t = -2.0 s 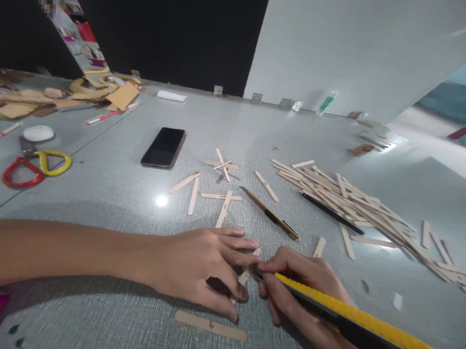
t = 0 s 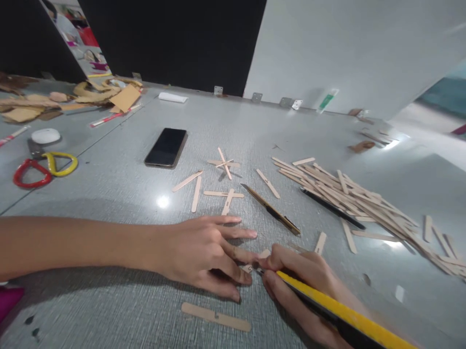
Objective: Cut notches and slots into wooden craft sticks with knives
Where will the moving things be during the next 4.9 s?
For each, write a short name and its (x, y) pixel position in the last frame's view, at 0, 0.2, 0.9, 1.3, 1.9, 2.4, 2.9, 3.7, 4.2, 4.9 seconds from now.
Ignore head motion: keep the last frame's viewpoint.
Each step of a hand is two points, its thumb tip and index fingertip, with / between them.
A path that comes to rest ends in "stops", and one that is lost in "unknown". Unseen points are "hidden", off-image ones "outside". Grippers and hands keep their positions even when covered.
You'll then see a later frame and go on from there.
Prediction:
yellow and black utility knife: (339, 315) (339, 313) (318, 308) (319, 302) (326, 310) (322, 303) (320, 308) (353, 311) (340, 311) (334, 321)
left hand: (237, 303)/(249, 289) (237, 294)/(247, 292) (248, 311)/(268, 268) (250, 305)/(271, 262) (241, 304)/(270, 257) (243, 308)/(271, 258) (241, 306)/(269, 262) (241, 302)/(268, 258) (240, 304)/(271, 261) (242, 300)/(266, 266)
right hand: (265, 267)/(280, 291) (268, 274)/(275, 292) (267, 275)/(261, 281) (264, 267)/(271, 286) (268, 269)/(271, 283) (261, 264)/(263, 276) (260, 267)/(266, 280) (263, 268)/(276, 292) (257, 264)/(265, 281) (257, 269)/(273, 286)

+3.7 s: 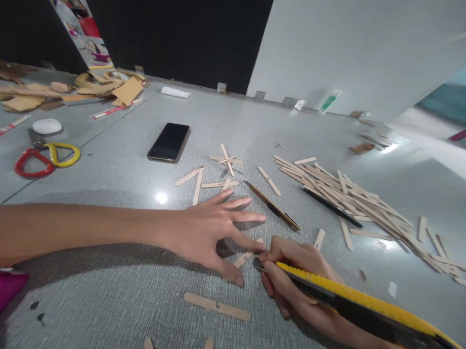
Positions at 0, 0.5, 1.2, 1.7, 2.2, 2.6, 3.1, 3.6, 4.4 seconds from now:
yellow and black utility knife: (349, 302) (337, 303) (332, 312) (326, 304) (326, 286) (315, 277) (295, 233) (267, 206) (257, 211)
slim gold craft knife: (273, 207) (273, 207) (273, 207) (273, 207) (273, 207) (273, 207) (273, 207) (273, 207) (320, 151)
wooden craft stick with marked notch: (247, 256) (244, 257) (245, 259) (245, 258) (240, 250) (237, 239) (236, 249) (243, 260) (243, 260)
left hand: (241, 294)/(269, 253) (240, 295)/(271, 255) (242, 291)/(266, 260) (240, 302)/(272, 257) (243, 296)/(273, 242) (247, 292)/(265, 227) (261, 254)/(262, 238) (254, 233)/(243, 232) (276, 238)/(276, 218)
right hand: (264, 262)/(276, 285) (258, 258)/(265, 274) (257, 263)/(273, 278) (254, 281)/(256, 281) (263, 262)/(275, 270) (255, 262)/(255, 250) (246, 245)/(268, 223) (298, 213)/(277, 188) (307, 165)/(309, 171)

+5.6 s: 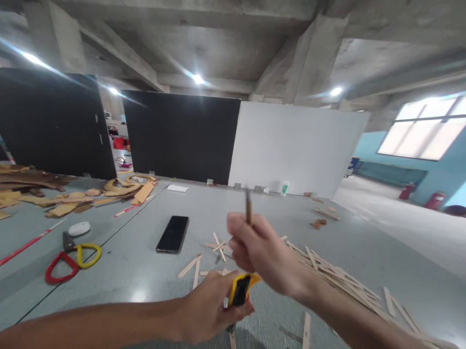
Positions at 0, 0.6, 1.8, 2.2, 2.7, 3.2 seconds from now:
yellow and black utility knife: (241, 290) (238, 288) (238, 290) (239, 294) (234, 289) (228, 271)
slim gold craft knife: (249, 211) (252, 213) (278, 200) (271, 198) (289, 198) (261, 285)
left hand: (253, 309)/(247, 310) (252, 309)/(247, 310) (252, 309)/(245, 308) (250, 312)/(245, 310) (249, 303)/(244, 304) (244, 275)/(240, 277)
right hand: (222, 211)/(247, 238) (226, 212)/(252, 238) (231, 209)/(254, 238) (230, 205)/(255, 235) (251, 201)/(272, 226) (266, 294)/(269, 297)

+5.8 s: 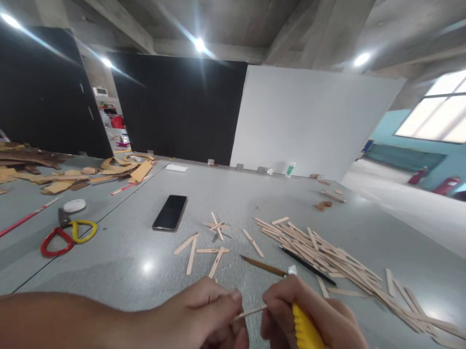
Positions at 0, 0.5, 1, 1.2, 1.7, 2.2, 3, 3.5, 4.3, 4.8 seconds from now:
yellow and black utility knife: hidden hidden (330, 302) (333, 324) (308, 313) (314, 318) (324, 327) (311, 344) (309, 334) (311, 328)
wooden craft stick with marked notch: (250, 312) (255, 311) (240, 267) (239, 261) (242, 267) (238, 309) (243, 318) (245, 327) (246, 325) (247, 321)
left hand: (253, 281)/outside (258, 294)/outside (237, 265)/(234, 300) (233, 261)/(234, 293) (238, 271)/(235, 302) (236, 320)/(231, 329) outside/(245, 342) outside outside outside

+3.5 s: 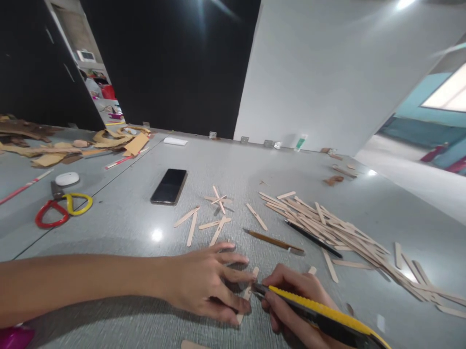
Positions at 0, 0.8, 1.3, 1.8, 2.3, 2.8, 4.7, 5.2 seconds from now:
yellow and black utility knife: (320, 316) (322, 309) (327, 306) (338, 299) (327, 293) (330, 300) (323, 343) outside
wooden craft stick with marked notch: (248, 294) (249, 293) (250, 290) (252, 289) (249, 290) (250, 291) (239, 302) (239, 305)
left hand: (235, 334)/(247, 321) (247, 341)/(246, 326) (249, 325)/(248, 319) (246, 329)/(247, 319) (250, 330)/(246, 316) (248, 328)/(247, 315) outside/(259, 298) outside/(261, 299)
right hand: (263, 293)/(268, 305) (269, 285)/(260, 281) (289, 283)/(273, 275) (294, 267)/(298, 298) (288, 266)/(289, 296) (287, 272)/(290, 302) (273, 301)/(284, 338) unknown

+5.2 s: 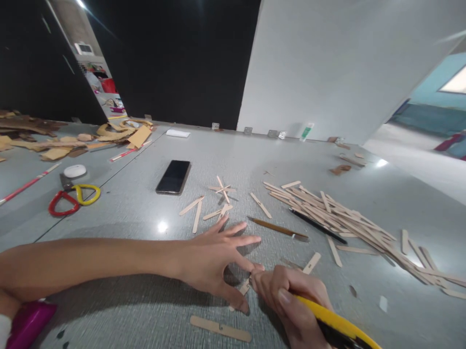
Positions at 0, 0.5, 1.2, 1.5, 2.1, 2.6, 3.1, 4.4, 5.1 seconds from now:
yellow and black utility knife: (333, 324) (338, 330) (355, 262) (328, 287) (298, 291) (297, 290) (288, 299) (300, 280) (296, 260)
wooden craft stick with marked notch: (245, 287) (241, 280) (242, 270) (243, 271) (239, 274) (238, 274) (240, 273) (256, 237) (258, 234)
left hand: (247, 328)/(266, 282) (244, 319)/(264, 273) (246, 308)/(262, 252) (243, 317)/(265, 259) (240, 315)/(268, 256) (242, 315)/(267, 259) (241, 310)/(266, 259) (240, 240)/(234, 251) (237, 236)/(241, 243)

